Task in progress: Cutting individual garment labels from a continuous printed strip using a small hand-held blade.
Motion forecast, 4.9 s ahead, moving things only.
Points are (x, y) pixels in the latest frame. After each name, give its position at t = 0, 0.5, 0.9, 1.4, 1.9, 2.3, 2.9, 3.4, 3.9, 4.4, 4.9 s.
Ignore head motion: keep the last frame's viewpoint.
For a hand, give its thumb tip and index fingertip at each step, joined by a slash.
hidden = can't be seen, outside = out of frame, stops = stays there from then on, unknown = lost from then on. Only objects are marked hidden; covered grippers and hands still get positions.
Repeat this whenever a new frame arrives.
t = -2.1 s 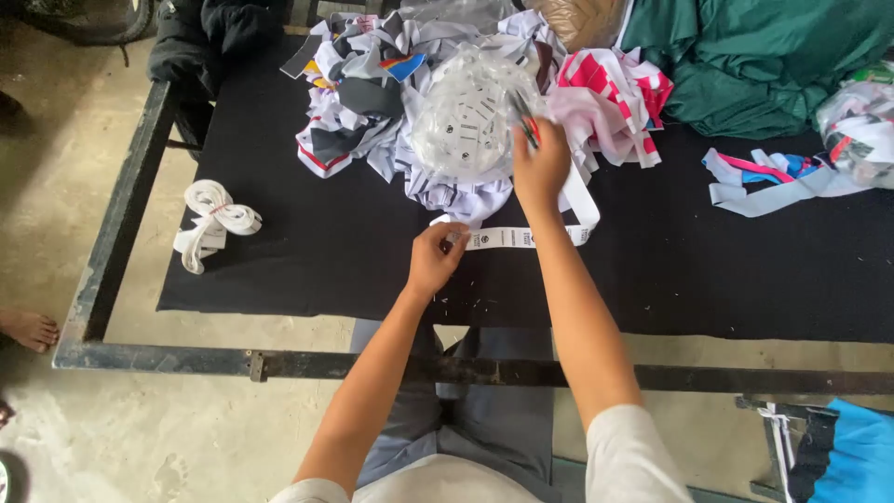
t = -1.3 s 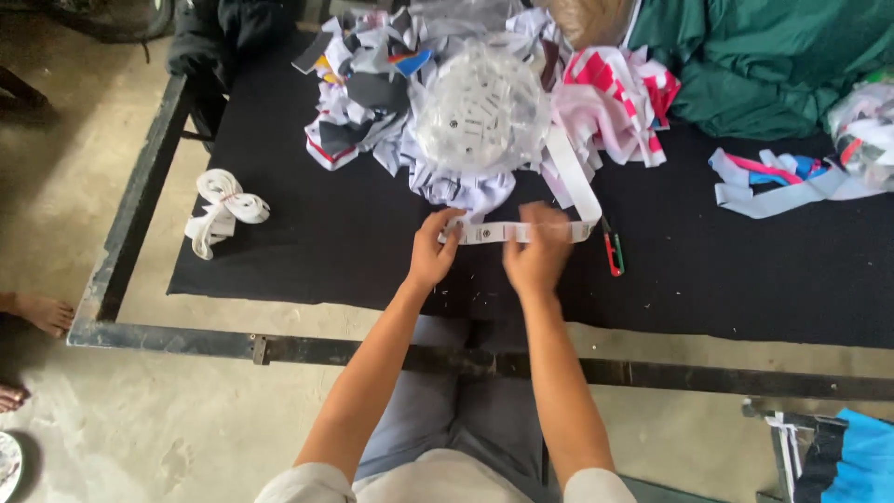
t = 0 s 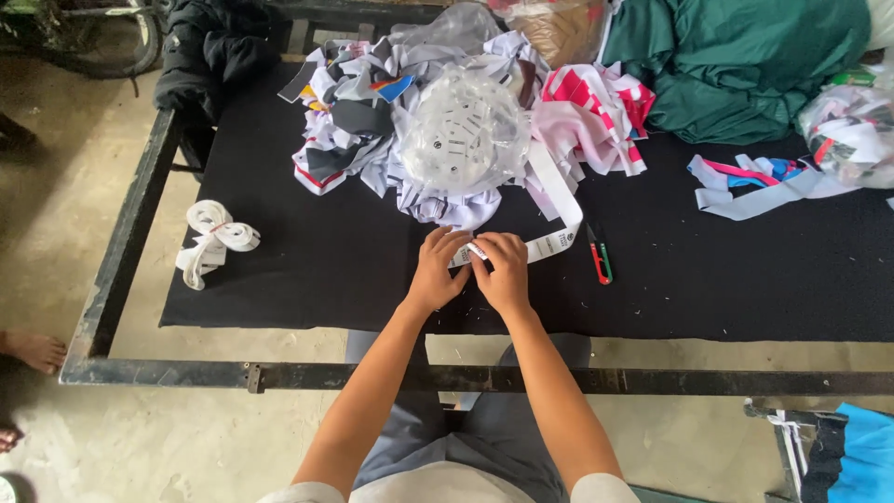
white printed label strip: (538, 247) (497, 241) (508, 237) (513, 237) (501, 233) (493, 235) (471, 236) (474, 227) (501, 234) (494, 242) (477, 246)
left hand: (470, 267)/(472, 241) (461, 248)/(455, 246) (460, 247)/(466, 251) (432, 245)/(437, 249) (368, 220)/(373, 227) (384, 211)/(401, 221) (448, 235)/(447, 235) (457, 244)/(458, 242) (437, 232)/(438, 233) (463, 249)/(454, 221) (473, 254)/(470, 239)
right hand: (470, 251)/(473, 243) (479, 246)/(493, 222) (460, 263)/(463, 229) (589, 236)/(587, 215) (616, 244)/(622, 219) (553, 238)/(584, 212) (462, 266)/(471, 227) (452, 269)/(457, 226) (550, 235)/(574, 210) (492, 251)/(494, 224) (479, 256)/(471, 223)

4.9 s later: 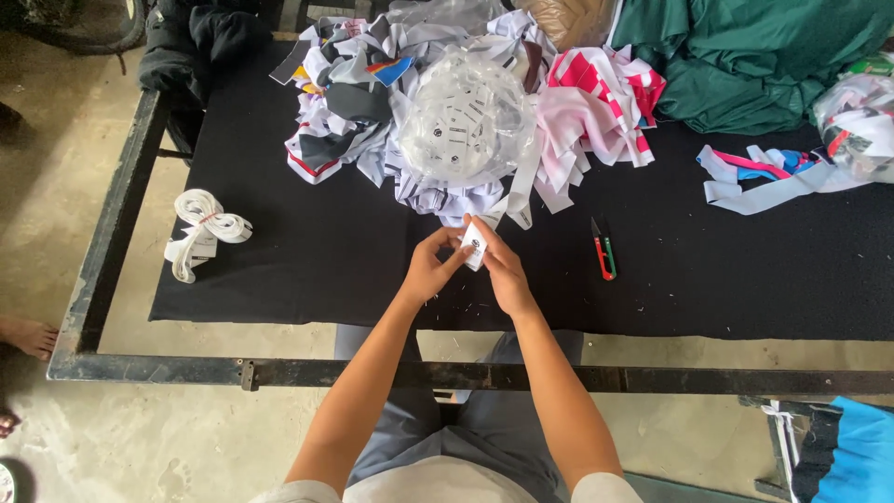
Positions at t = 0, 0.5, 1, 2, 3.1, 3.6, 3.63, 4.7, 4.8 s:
white printed label strip: (479, 242) (493, 233) (514, 244) (491, 237) (506, 225) (499, 235) (499, 235) (491, 224) (505, 231)
left hand: (475, 249)/(472, 234) (465, 248)/(467, 251) (456, 272)/(464, 266) (452, 243)/(440, 206) (435, 232)/(433, 211) (417, 221)/(408, 197) (419, 222)/(409, 197) (454, 243)/(448, 210) (437, 227)/(431, 201)
right hand: (482, 252)/(473, 217) (524, 234)/(523, 201) (612, 240)/(610, 209) (464, 266)/(463, 223) (566, 227)/(584, 199) (534, 234)/(557, 219) (532, 234)/(551, 220) (504, 243)/(512, 211) (542, 230)/(547, 220)

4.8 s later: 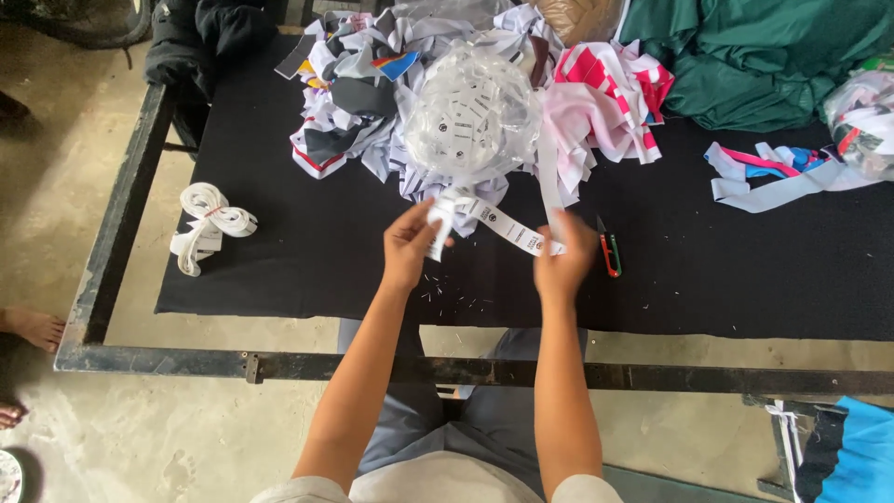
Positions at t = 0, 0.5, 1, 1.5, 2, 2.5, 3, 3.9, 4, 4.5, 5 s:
white printed label strip: (508, 228) (511, 232) (513, 231) (510, 231) (499, 227) (514, 228) (502, 244) (512, 238) (523, 241) stops
red and green thread snips: (609, 249) (599, 239) (603, 231) (489, 254) (560, 252) (623, 262) (583, 260) (507, 257) (519, 253) (521, 251) hidden
left hand: (440, 224)/(434, 197) (418, 219)/(409, 192) (417, 217)/(413, 189) (454, 235)/(447, 201) (455, 253)/(441, 193) (403, 232)/(390, 185) (436, 229)/(426, 188) (468, 245)/(455, 206) (469, 246)/(459, 208) (469, 247)/(467, 217) (470, 243)/(475, 222)
right hand: (545, 227)/(550, 217) (590, 252)/(601, 241) (608, 242)/(606, 239) (495, 271)/(475, 213) (543, 231)/(532, 195) (624, 234)/(624, 211) (533, 235)/(544, 216) (484, 247)/(478, 219) (495, 241)/(489, 215) (493, 242)/(488, 215) (475, 250)/(493, 213)

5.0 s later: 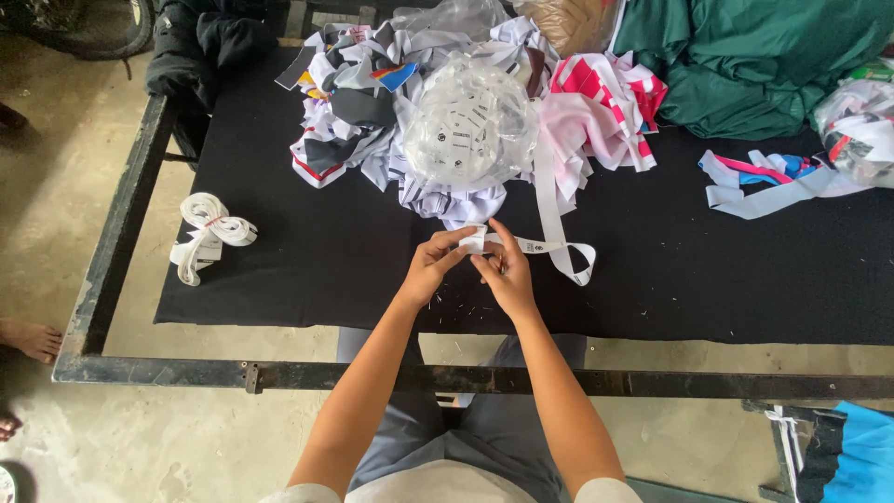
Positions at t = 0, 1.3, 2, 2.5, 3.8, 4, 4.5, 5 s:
white printed label strip: (522, 246) (514, 248) (518, 245) (522, 247) (481, 250) stops
left hand: (469, 250)/(474, 229) (449, 234)/(450, 210) (434, 231)/(419, 208) (451, 242)/(434, 206) (455, 238)/(453, 219) (457, 244)/(455, 220) (458, 248)/(460, 225) (458, 247)/(448, 216)
right hand: (475, 257)/(492, 221) (475, 256)/(474, 263) (479, 254)/(482, 243) (482, 251)/(486, 244) (491, 242)/(494, 253) (492, 242)/(492, 252) (499, 240)/(503, 266) (516, 237)/(507, 264)

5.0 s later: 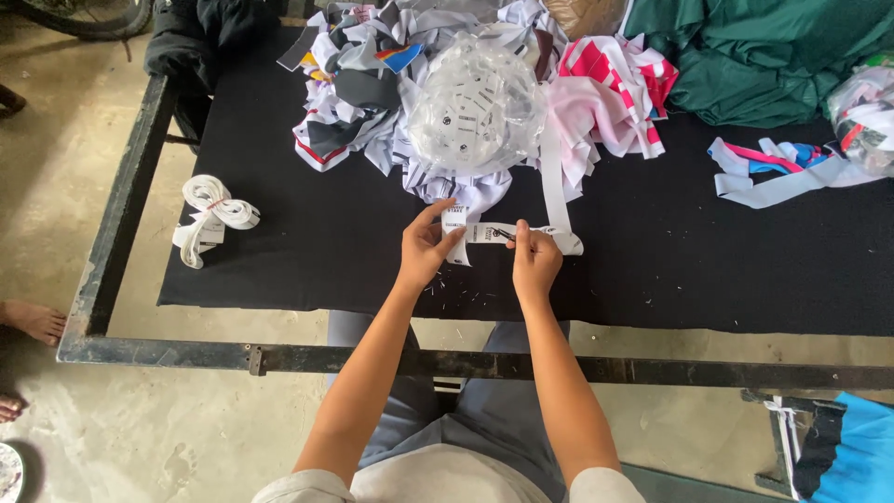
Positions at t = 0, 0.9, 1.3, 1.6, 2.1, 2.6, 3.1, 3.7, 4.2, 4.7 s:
left hand: (461, 233)/(452, 201) (465, 237)/(461, 206) (479, 253)/(479, 220) (479, 255)/(481, 221) (484, 261)/(490, 227) stops

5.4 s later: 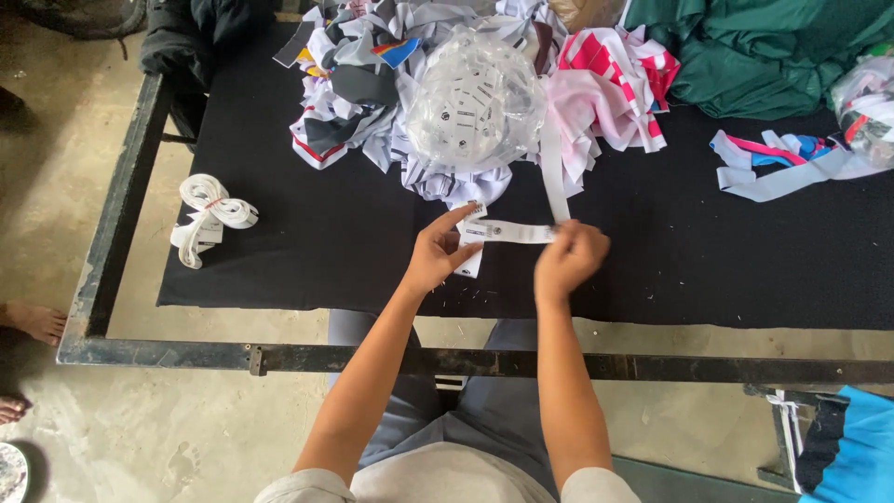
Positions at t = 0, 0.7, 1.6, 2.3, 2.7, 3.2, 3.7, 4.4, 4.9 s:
white printed label strip: (514, 232) (501, 252) (503, 244) (479, 240) (515, 234) (527, 246) (475, 240) (476, 239) (482, 231)
red and green thread snips: (553, 229) hidden (521, 231) (605, 243) stops
left hand: (477, 247)/(474, 205) (481, 258)/(479, 213) (484, 262)/(482, 212) (481, 251)/(476, 209) (459, 223)/(446, 209) (436, 212)/(420, 201) (441, 206)/(445, 197) (439, 207)/(424, 188) (469, 225)/(461, 208)
right hand: (577, 217)/(558, 233) (529, 223)/(522, 253) (544, 218)/(531, 241) (490, 232)/(493, 221) (467, 245)/(467, 237) (469, 241)/(468, 236) (491, 230)/(482, 223) (488, 232)/(477, 229) (503, 228)/(501, 222)

